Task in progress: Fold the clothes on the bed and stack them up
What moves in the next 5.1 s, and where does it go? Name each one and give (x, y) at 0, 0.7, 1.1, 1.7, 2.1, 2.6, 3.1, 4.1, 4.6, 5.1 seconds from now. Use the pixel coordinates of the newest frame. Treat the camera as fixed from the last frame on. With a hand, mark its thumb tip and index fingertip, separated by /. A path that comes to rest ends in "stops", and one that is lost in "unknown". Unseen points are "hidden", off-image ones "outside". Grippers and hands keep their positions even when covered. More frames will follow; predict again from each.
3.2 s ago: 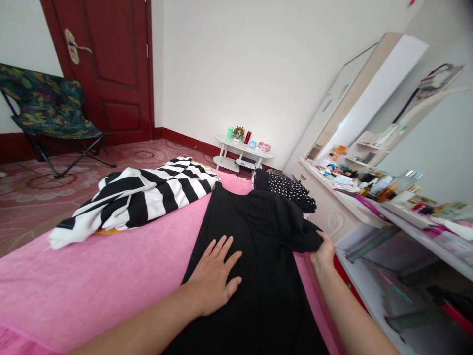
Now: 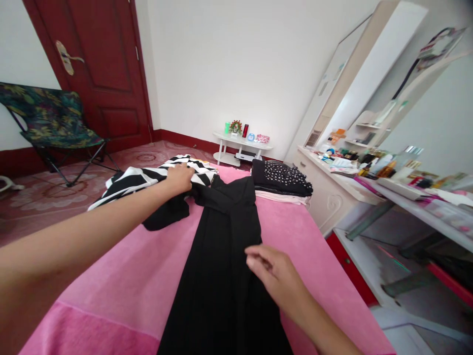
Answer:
black top with gold-patterned neckline: (225, 261) (232, 241) (229, 263) (228, 275) (222, 301) (224, 311) (226, 308) (221, 255) (220, 263) (228, 253)
right hand: (245, 268)/(239, 256) (222, 274)/(214, 268) (259, 238)/(260, 233) (264, 242)/(266, 246) (285, 306)/(276, 290) outside outside (232, 219)/(235, 206) (242, 213)/(240, 208) (256, 210)/(256, 203)

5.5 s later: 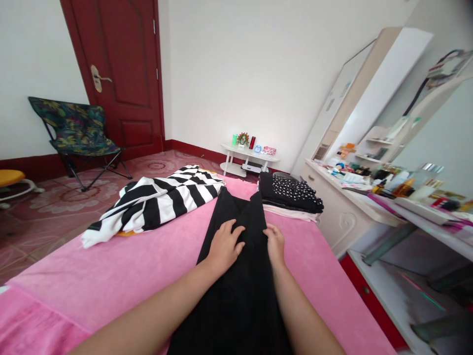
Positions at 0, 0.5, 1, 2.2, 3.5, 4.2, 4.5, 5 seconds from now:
black top with gold-patterned neckline: (238, 278) (241, 264) (238, 272) (230, 319) (233, 315) (239, 244) (239, 243) (262, 188)
left hand: (242, 241)/(245, 228) (229, 227)/(233, 224) (225, 225)/(233, 222) (223, 257)/(235, 243) outside (220, 214)/(214, 215) (228, 207)/(225, 203) (226, 197)/(228, 168)
right hand: (267, 226)/(264, 222) (259, 196)/(259, 201) (253, 199)/(258, 199) outside outside (262, 222)/(264, 226) (258, 218)/(261, 218) (292, 210)/(295, 197)

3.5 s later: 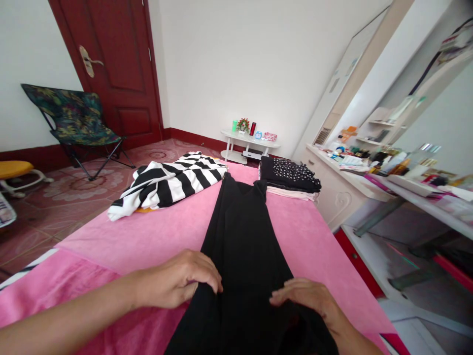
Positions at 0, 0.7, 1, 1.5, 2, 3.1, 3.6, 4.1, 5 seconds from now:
black top with gold-patterned neckline: (242, 261) (244, 218) (244, 218) (264, 165) (246, 223) (243, 226) (257, 211) (262, 224) (260, 223)
left hand: (213, 292)/(225, 308) (225, 193)/(220, 194) (232, 188)/(229, 184) (232, 174)/(233, 147) (227, 212)/(240, 213) (222, 230)/(211, 202) (281, 261)/(284, 228) (251, 201)/(256, 205) (226, 206)/(228, 203)
right hand: (284, 319)/(273, 304) (263, 200)/(266, 203) (260, 196)/(262, 197) (291, 184)/(293, 173) (291, 209)/(282, 198) unknown

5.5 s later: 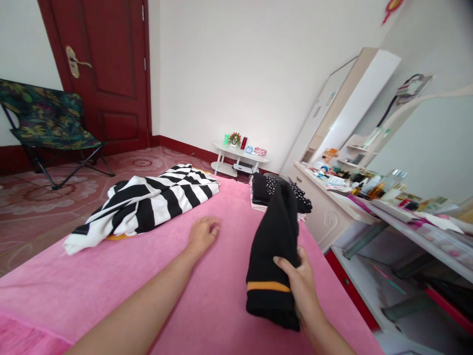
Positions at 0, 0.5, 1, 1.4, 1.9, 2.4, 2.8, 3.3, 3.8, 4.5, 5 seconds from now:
black top with gold-patterned neckline: (275, 251) (245, 245) (243, 252) (240, 252) (241, 246) (288, 164) (278, 186) (273, 184) (285, 188) (281, 188) (281, 188)
left hand: (218, 227)/(221, 224) (216, 214)/(232, 219) (223, 218)/(231, 216) (216, 215)/(226, 217) (214, 204)/(227, 212) (226, 211)/(231, 214) (230, 213)/(234, 221) (232, 215)/(230, 227) (232, 221)/(233, 227) (231, 222)/(233, 227) (229, 229)/(233, 230)
right hand: (277, 255)/(284, 244) (261, 296)/(268, 247) (250, 249)/(239, 204) (258, 270)/(248, 231) (252, 235)/(249, 229) (296, 164)/(298, 154) (280, 197)/(277, 181) (273, 160)/(276, 155) (252, 176)/(257, 169) (233, 204)/(237, 198) (231, 232)/(237, 221)

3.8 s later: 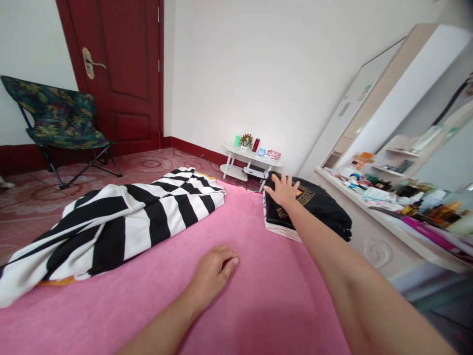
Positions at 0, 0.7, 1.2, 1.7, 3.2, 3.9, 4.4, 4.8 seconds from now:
black and white striped top: (122, 221) (122, 221) (122, 221) (122, 221) (169, 321) (187, 296) (201, 320) (205, 316)
left hand: (237, 258)/(238, 267) (236, 260)/(238, 267) (231, 272)/(237, 273) outside/(221, 340) unknown
right hand: (266, 185)/(273, 176) (239, 224)/(246, 214) (235, 274)/(244, 252) (238, 294)/(246, 267) (320, 290)/(292, 270) (203, 334)/(218, 285) outside/(360, 334) unknown

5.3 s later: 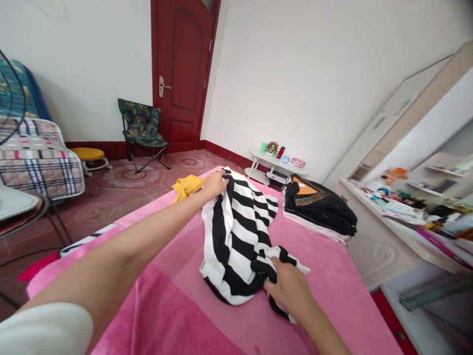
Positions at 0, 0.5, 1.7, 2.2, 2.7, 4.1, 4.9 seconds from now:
black and white striped top: (240, 237) (271, 260) (270, 258) (276, 259) (282, 259) (254, 274) (253, 267)
left hand: (228, 179)/(228, 176) (270, 327)/(285, 342) (220, 259)/(228, 231) unknown
right hand: (272, 277)/(269, 266) outside/(187, 334) (286, 284)/(288, 275) unknown

